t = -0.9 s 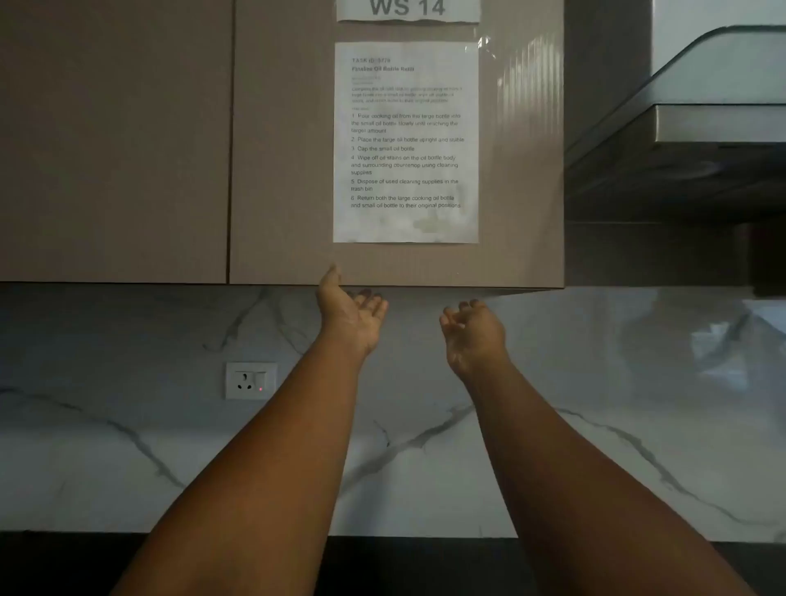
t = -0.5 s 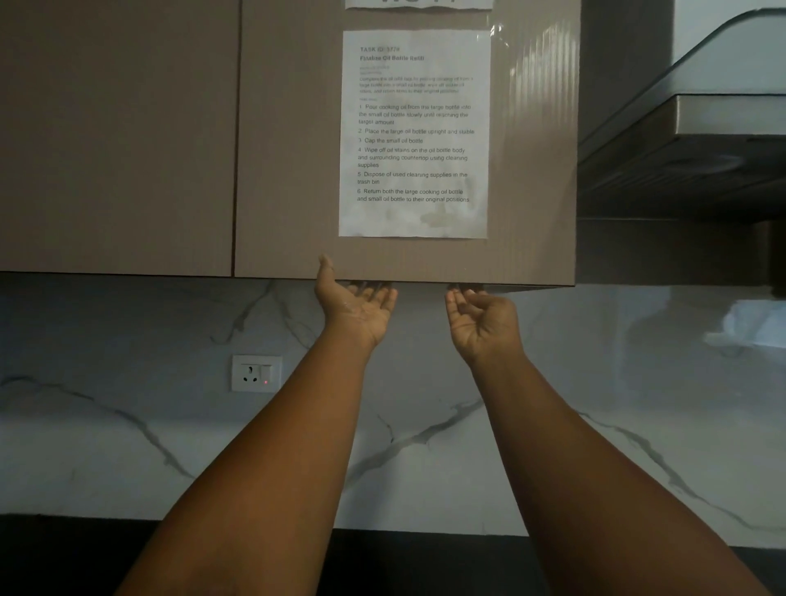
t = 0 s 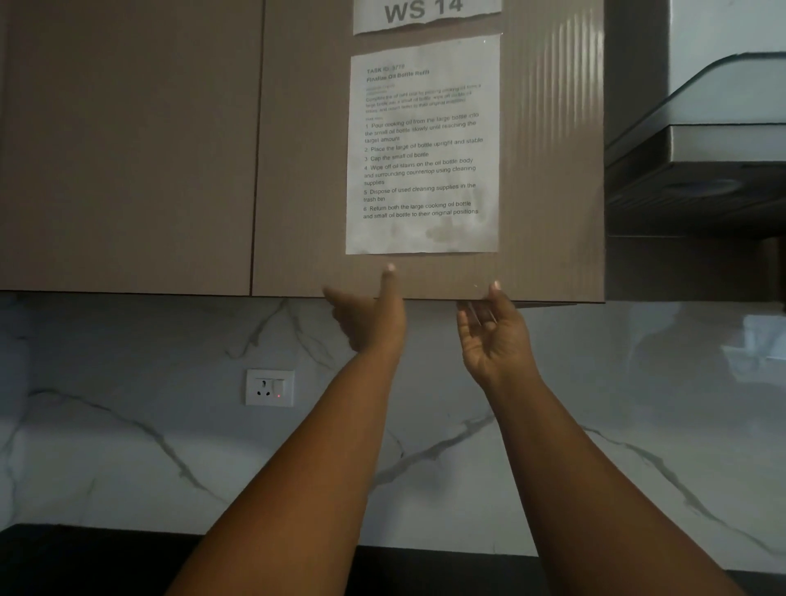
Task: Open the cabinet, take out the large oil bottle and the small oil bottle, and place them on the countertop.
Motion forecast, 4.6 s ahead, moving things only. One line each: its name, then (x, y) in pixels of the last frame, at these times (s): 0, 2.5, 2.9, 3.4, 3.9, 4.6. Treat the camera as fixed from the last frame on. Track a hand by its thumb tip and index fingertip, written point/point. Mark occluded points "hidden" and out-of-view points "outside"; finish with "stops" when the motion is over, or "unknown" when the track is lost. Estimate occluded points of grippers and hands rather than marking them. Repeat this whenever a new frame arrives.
brown cabinet door with white inside: (430, 147) (5, 27) outside (137, 112) stops
small glass oil bottle: hidden hidden (356, 239) hidden hidden (408, 246)
large clear plastic oil bottle: hidden hidden hidden (526, 198) (526, 198) (485, 214)
red bottle cap: hidden hidden hidden (504, 138) (504, 138) (488, 141)
right hand: (483, 284)/(476, 286) outside outside (367, 231)/(371, 186) (480, 237)/(493, 198) (461, 246)/(511, 220)

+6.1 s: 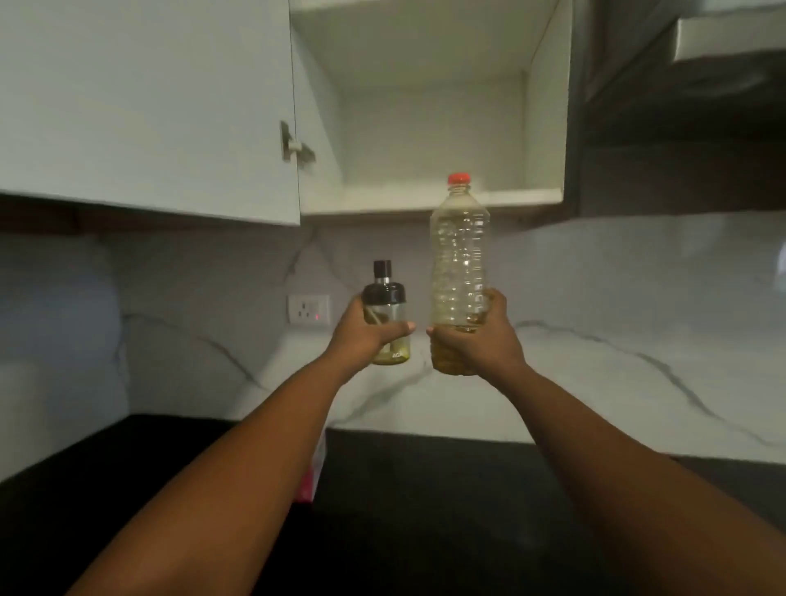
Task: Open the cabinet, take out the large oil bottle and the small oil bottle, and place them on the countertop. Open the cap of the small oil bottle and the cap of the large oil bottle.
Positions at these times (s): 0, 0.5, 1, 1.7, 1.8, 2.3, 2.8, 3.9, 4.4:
small glass oil bottle: (387, 329) (394, 500) (432, 549) (430, 547) (429, 545) (421, 551) (415, 534) (431, 540) (432, 540)
large clear plastic oil bottle: (459, 280) (481, 453) (505, 505) stops
black dispenser cap: (383, 286) (394, 454) (426, 514) (426, 519) (427, 517) (422, 506) (425, 495) (604, 590) (617, 584)
red bottle cap: (459, 179) (479, 355) (492, 420) (504, 435) stops
left hand: (415, 323)/(384, 294) (420, 500)/(386, 453) (455, 560)/(419, 514) (454, 563)/(426, 513) (457, 567)/(425, 511) (440, 551)/(429, 511) (441, 542)/(431, 506) (452, 542)/(425, 511) (452, 543)/(422, 513)
right hand: (427, 329)/(474, 285) (450, 513)/(500, 458) (484, 567)/(518, 514) (488, 551)/(527, 513) (472, 536)/(482, 517) (414, 504)/(420, 494) (417, 498)/(424, 486) outside/(618, 564) outside/(626, 558)

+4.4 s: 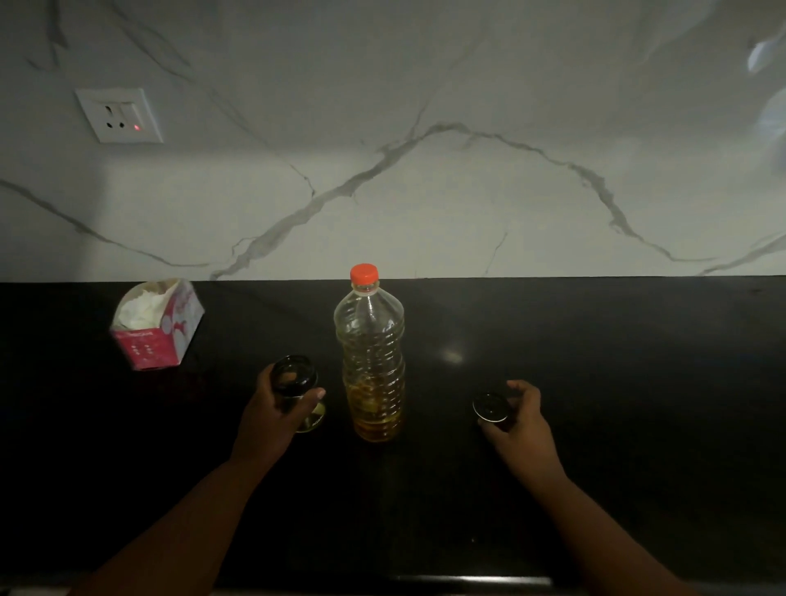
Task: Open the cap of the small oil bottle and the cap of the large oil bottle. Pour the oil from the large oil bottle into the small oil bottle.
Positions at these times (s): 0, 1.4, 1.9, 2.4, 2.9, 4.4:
small glass oil bottle: (298, 393) (287, 377) (287, 377) (287, 377) (287, 377) (230, 389)
large clear plastic oil bottle: (372, 359) (371, 365) (371, 362) (373, 359) (375, 358) (305, 357)
red bottle cap: (364, 274) (369, 249) (544, 452) (531, 455) stops
left hand: (321, 394)/(292, 366) (402, 343)/(367, 281) (400, 351)/(364, 284) (404, 366)/(355, 292) (390, 369)/(336, 292) (251, 404)/(245, 359)
right hand: (480, 421)/(508, 381) (353, 261)/(356, 246) (526, 454)/(549, 450) (514, 459)/(542, 435) (405, 388)/(434, 337) (269, 392)/(276, 329)

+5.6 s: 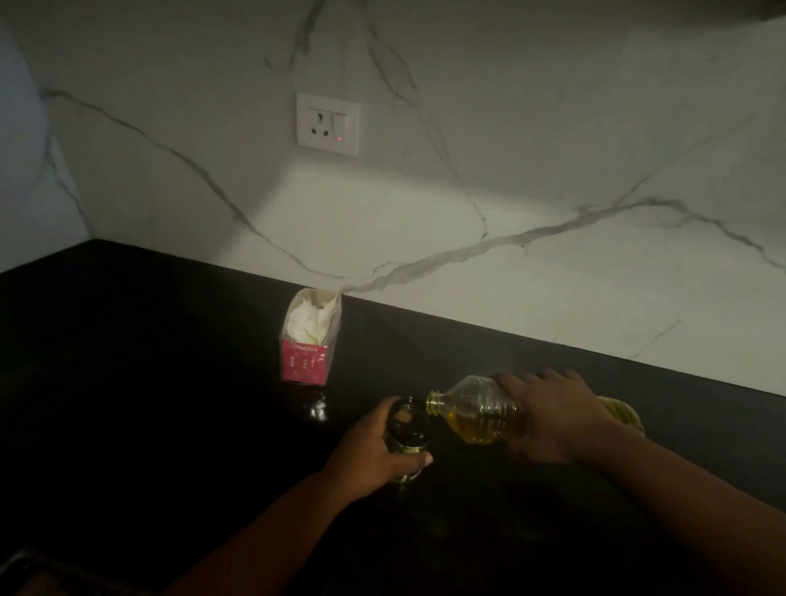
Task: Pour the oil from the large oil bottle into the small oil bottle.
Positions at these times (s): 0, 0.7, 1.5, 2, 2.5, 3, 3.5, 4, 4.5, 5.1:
right hand: (500, 447)/(487, 376) (495, 441)/(481, 374) (498, 436)/(480, 370) stops

